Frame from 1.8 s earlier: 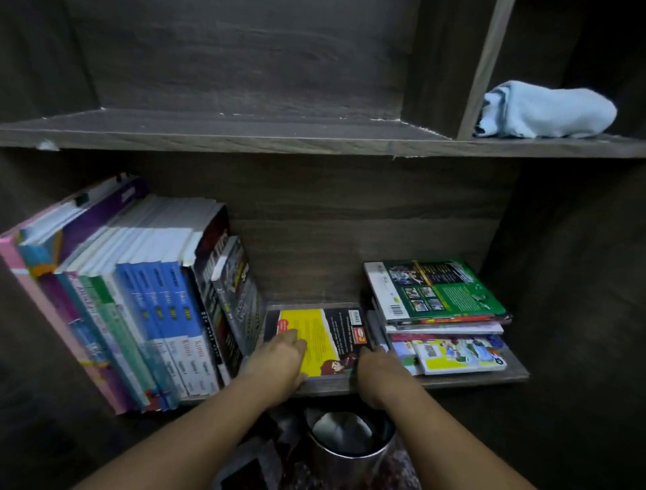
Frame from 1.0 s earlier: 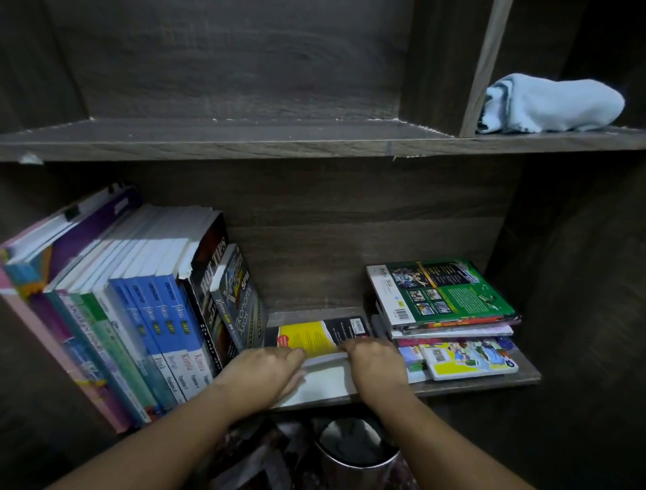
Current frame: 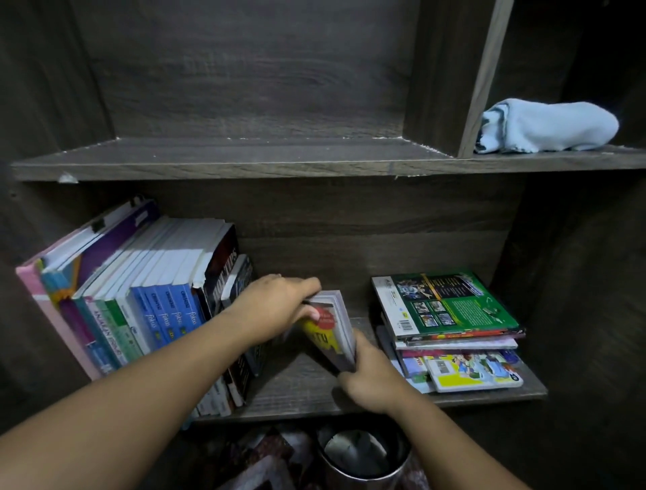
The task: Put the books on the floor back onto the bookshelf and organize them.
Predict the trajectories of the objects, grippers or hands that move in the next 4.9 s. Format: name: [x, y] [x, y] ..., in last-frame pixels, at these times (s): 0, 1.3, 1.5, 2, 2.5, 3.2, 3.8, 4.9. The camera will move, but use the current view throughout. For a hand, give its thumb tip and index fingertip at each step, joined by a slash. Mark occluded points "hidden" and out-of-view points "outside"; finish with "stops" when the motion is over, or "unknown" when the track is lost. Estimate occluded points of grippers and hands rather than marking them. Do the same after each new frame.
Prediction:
yellow and black paperback: [328, 328] [264, 269] [254, 260] [257, 328] stops
thin green comic book: [446, 304] [446, 304] [446, 304] [441, 304] [442, 303] [447, 301] [324, 310] [259, 318]
left hand: [323, 311]/[311, 297] [256, 295]/[242, 272] [274, 295]/[265, 270] [396, 337]/[392, 311] [409, 343]/[409, 313] [405, 347]/[414, 307] [231, 259]/[225, 235] [245, 265]/[227, 248]
right hand: [341, 374]/[331, 337] [346, 350]/[346, 343] [356, 337]/[356, 330] [463, 321]/[458, 311] [476, 314]/[501, 304] [475, 307]/[518, 287] [321, 299]/[328, 267] [378, 318]/[380, 304]

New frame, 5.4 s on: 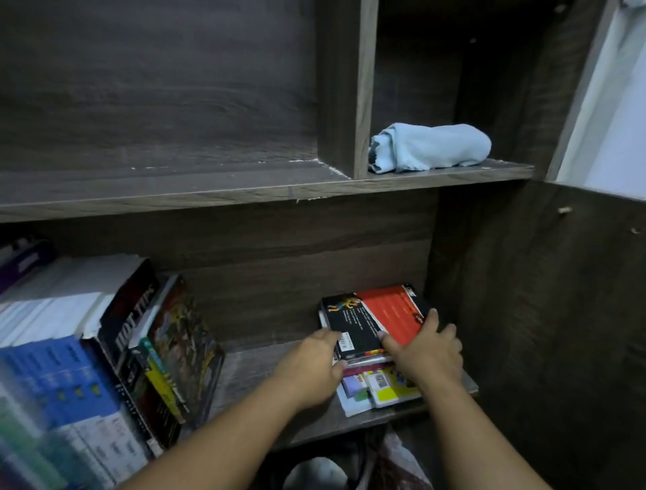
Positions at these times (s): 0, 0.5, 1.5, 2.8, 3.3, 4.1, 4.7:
red and black book: [376, 319] [378, 320] [203, 346] [176, 377] stops
maroon comic book bundle: [380, 358] [380, 358] [380, 358] [375, 326] [387, 323] [268, 332] [186, 357]
left hand: [346, 359]/[343, 331] [350, 369]/[344, 327] [96, 296]/[99, 277] [314, 334]/[318, 307] [358, 376]/[351, 329] [169, 281]/[176, 253] [124, 296]/[124, 270]
right hand: [381, 331]/[437, 308] [378, 333]/[442, 302] [212, 333]/[218, 305] [400, 332]/[429, 325] [409, 319]/[458, 302] [277, 318]/[294, 328] [179, 410]/[199, 340]

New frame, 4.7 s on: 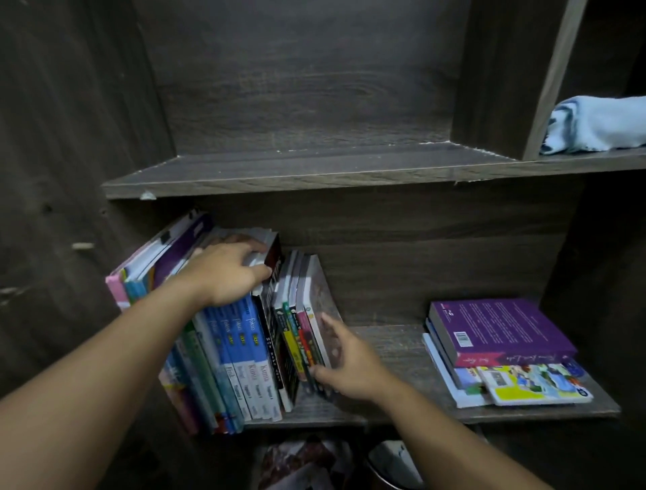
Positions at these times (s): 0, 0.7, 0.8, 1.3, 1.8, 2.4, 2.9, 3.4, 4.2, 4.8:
maroon comic book bundle: [319, 323] [319, 327] [341, 337] stops
thick purple novel: [500, 329] [500, 329] [500, 329] [521, 330] [528, 332] [509, 320] [442, 305] [334, 316] [347, 328] [347, 328]
yellow cartoon book: [533, 384] [533, 384] [533, 384] [533, 384] [533, 384] [533, 384] [533, 384] [533, 384] [512, 353] [515, 350]
left hand: [274, 264]/[268, 241] [278, 265]/[271, 247] [276, 264]/[270, 254] [411, 319]/[407, 291] [469, 363]/[467, 335] [438, 370]/[455, 340] [362, 309]/[369, 281] [277, 281]/[281, 261] [444, 344]/[444, 323] [499, 396]/[471, 346]
right hand: [309, 369]/[321, 311] [320, 362]/[325, 311] [337, 349]/[339, 311] [493, 335]/[504, 324] [501, 336]/[554, 331] [510, 321]/[550, 315] [444, 292]/[465, 281] [328, 315]/[334, 299] [505, 342]/[504, 324] [536, 356]/[540, 361]

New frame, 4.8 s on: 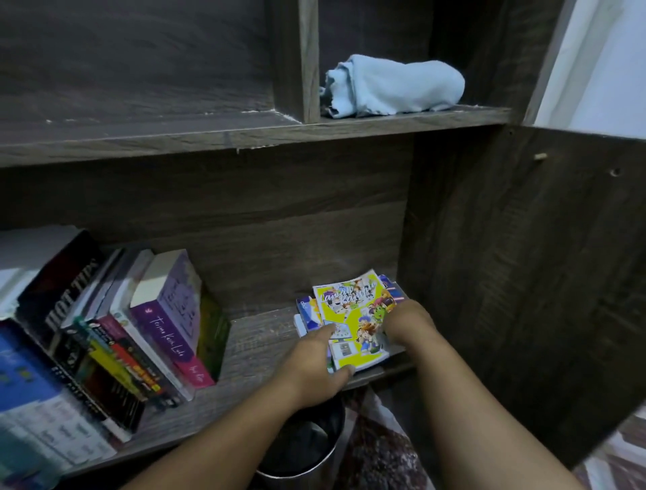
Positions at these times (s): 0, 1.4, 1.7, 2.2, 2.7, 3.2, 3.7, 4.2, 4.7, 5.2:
yellow cartoon book: [355, 318] [185, 318] stops
blue study guide: [310, 313] [355, 314] [357, 313] [353, 311] [341, 302] [194, 257] [148, 314] [174, 352] stops
green Concise book: hidden hidden hidden hidden [294, 325] [294, 325] [294, 325] [352, 314] [359, 313] [341, 305]
left hand: [352, 364]/[332, 320] [271, 334]/[258, 312] [299, 356]/[302, 329] [321, 349]/[311, 318] [286, 312]/[290, 307] [138, 251]/[125, 231] [144, 297]/[142, 275] [245, 310]/[210, 307] [271, 302]/[248, 276] [224, 284]/[206, 256]
right hand: [385, 318]/[391, 321] [320, 375]/[339, 306] [331, 354]/[339, 305] [342, 349]/[334, 307] [330, 307]/[318, 286] [227, 306]/[239, 263] [206, 366]/[200, 299] [347, 359]/[338, 316] [347, 346]/[346, 313] [339, 304]/[320, 271]

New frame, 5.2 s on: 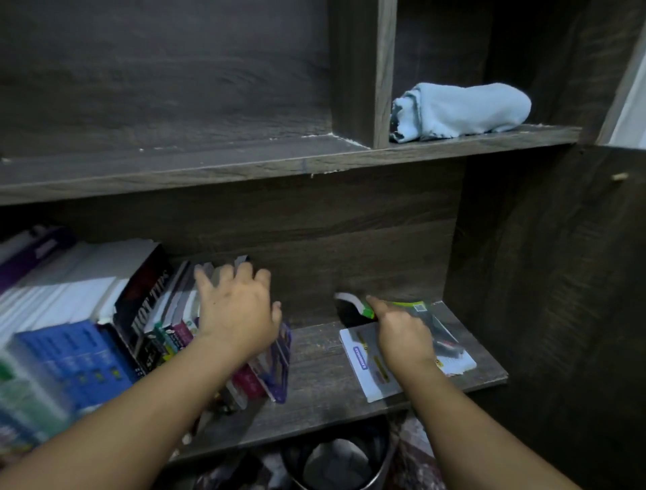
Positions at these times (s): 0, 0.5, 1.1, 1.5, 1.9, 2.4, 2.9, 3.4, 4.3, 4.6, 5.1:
green Concise book: [396, 323] [247, 287] [247, 342] stops
white booklet with yellow highlights: [378, 364] [378, 364] [378, 364] [400, 354] [404, 346] [329, 311] [232, 325] [209, 345] [232, 336] [235, 337] [238, 334]
left hand: [282, 298]/[265, 270] [223, 268]/[222, 252] [269, 299]/[268, 271] [360, 368]/[356, 342] [375, 386]/[368, 364] [281, 335]/[281, 311] [202, 343]/[212, 296] [211, 352]/[206, 287] [216, 357]/[168, 301] [207, 347]/[177, 299] [169, 335]/[157, 321]
right hand: [389, 322]/[369, 287] [261, 321]/[262, 276] [312, 342]/[298, 308] [402, 399]/[395, 341] [401, 396]/[406, 336] [348, 330]/[328, 299] [240, 336]/[260, 301] [241, 356]/[265, 285] [253, 354]/[260, 283] [254, 360]/[256, 288] [250, 358]/[254, 285]

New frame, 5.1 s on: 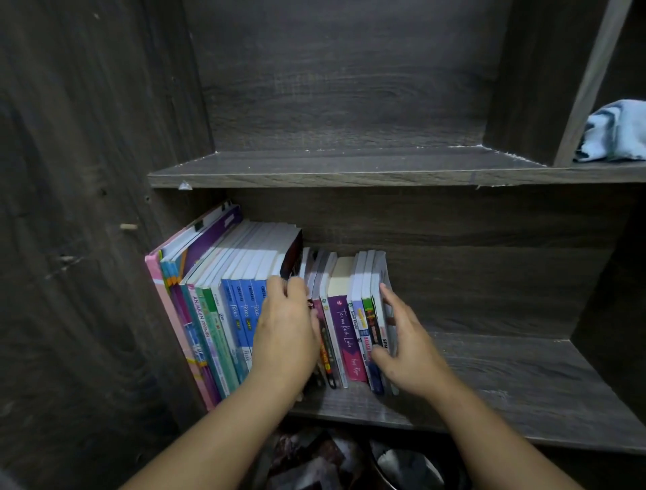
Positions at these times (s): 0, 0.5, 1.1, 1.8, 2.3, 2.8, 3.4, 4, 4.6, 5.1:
white booklet with yellow highlights: [385, 318] [391, 366] [391, 366] [391, 366] [391, 366] [391, 366] [389, 337] [397, 338] stops
gray paperback: [305, 267] [305, 267] [305, 267] [305, 267] [305, 267] [305, 267] [305, 267] [293, 306] [392, 360] [397, 325]
thin book with dark green spine: hidden [290, 292] [269, 410] [267, 418] [272, 425] [302, 313] hidden hidden hidden hidden
left hand: [315, 306]/[308, 292] [314, 355]/[289, 287] [279, 355]/[277, 268] [268, 349]/[277, 268] [273, 355]/[274, 268] [309, 299]/[295, 251] [297, 325]/[290, 293] [309, 347]/[290, 315] [387, 282]/[375, 273] [374, 300]/[366, 287]
right hand: [369, 344]/[382, 280] [344, 297]/[339, 263] [303, 290]/[290, 277] [302, 295]/[301, 287] [303, 291]/[300, 283] [317, 290]/[307, 278] [371, 292]/[367, 276] [384, 287]/[372, 266] [451, 297]/[430, 299] [414, 358]/[392, 335]

